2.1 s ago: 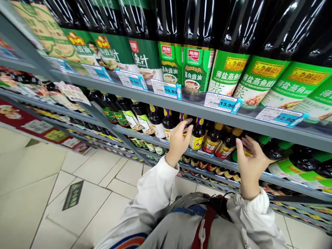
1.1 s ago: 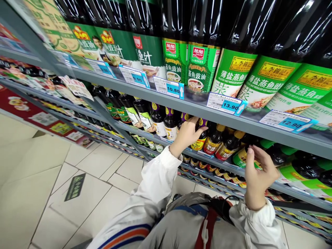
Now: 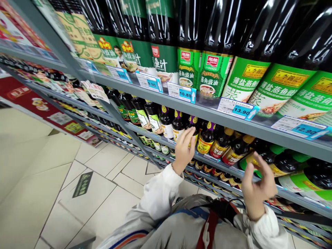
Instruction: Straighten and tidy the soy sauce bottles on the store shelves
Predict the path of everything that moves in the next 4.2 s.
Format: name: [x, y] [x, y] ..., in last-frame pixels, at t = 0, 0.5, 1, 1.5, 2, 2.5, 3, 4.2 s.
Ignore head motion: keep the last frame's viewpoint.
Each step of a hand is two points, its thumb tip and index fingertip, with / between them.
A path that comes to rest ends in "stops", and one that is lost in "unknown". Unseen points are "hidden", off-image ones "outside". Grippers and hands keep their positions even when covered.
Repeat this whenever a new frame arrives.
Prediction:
left hand: [195, 139]/[197, 129] [197, 124]/[193, 116] [191, 123]/[193, 117] [183, 117]/[179, 112] [182, 118]/[181, 113] [133, 109]/[138, 105] [147, 106]/[148, 97] [125, 105]/[124, 103]
right hand: [246, 165]/[257, 155] [194, 189]/[192, 181] [201, 197]/[199, 189] [219, 206]/[217, 198] [220, 204]/[221, 195] [157, 130]/[167, 121] [162, 104]/[175, 110] [127, 110]/[128, 98]

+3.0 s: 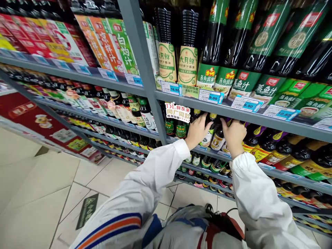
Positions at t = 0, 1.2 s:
left hand: [212, 122]/[208, 113] [181, 122]/[177, 119]
right hand: [223, 119]/[232, 124] [203, 128]/[203, 117]

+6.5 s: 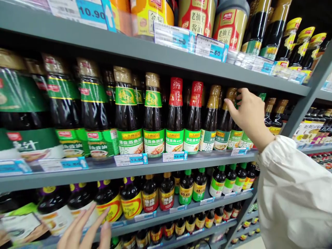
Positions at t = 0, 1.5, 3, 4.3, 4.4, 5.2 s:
red-cap green-label soy sauce bottle: [175, 119] [175, 119] hidden [168, 130] stops
left hand: [112, 219]/[113, 205] [215, 124]/[219, 107] unknown
right hand: [226, 98]/[237, 92] [227, 101]/[233, 89] [187, 97]/[198, 99] [141, 91]/[157, 71] [142, 92]/[157, 72] [143, 94]/[157, 73]

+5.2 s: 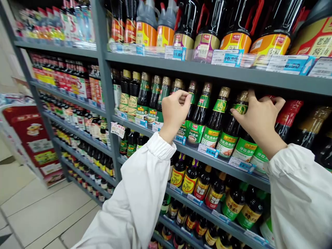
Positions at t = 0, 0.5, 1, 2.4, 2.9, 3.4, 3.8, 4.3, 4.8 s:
dark green fish-sauce bottle with gold cap: [172, 107] [172, 107] [172, 107] [172, 107] [172, 107] [168, 107] [171, 107] [170, 107] [153, 105]
left hand: [193, 96]/[194, 99] [177, 107]/[180, 105] [157, 101]/[163, 100] [147, 102]/[152, 103] [148, 100]/[150, 97] [162, 94]/[161, 92] [166, 95]/[162, 96] [167, 96]/[163, 95] [135, 83]/[136, 80]
right hand: [231, 107]/[247, 92] [221, 121]/[226, 97] [192, 102]/[208, 80] [180, 98]/[190, 100] [180, 98]/[192, 103] [166, 86]/[179, 87] [170, 87]/[181, 85] [166, 87]/[179, 85] [145, 88]/[154, 88]

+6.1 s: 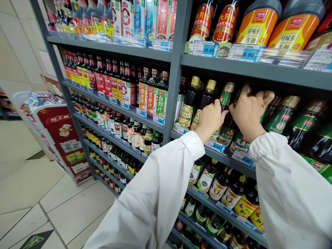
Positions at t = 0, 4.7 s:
left hand: [226, 111]/[218, 106] [183, 172]/[177, 164]
right hand: [231, 101]/[246, 87] outside

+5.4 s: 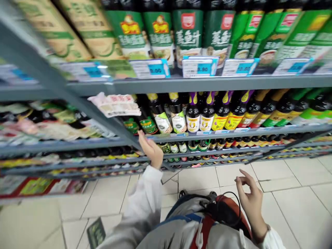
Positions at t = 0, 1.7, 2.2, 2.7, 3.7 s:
left hand: [149, 141]/[141, 132] [266, 149]/[262, 148] [316, 157]/[315, 156] outside [320, 132]/[318, 128]
right hand: [238, 180]/[240, 172] outside unknown

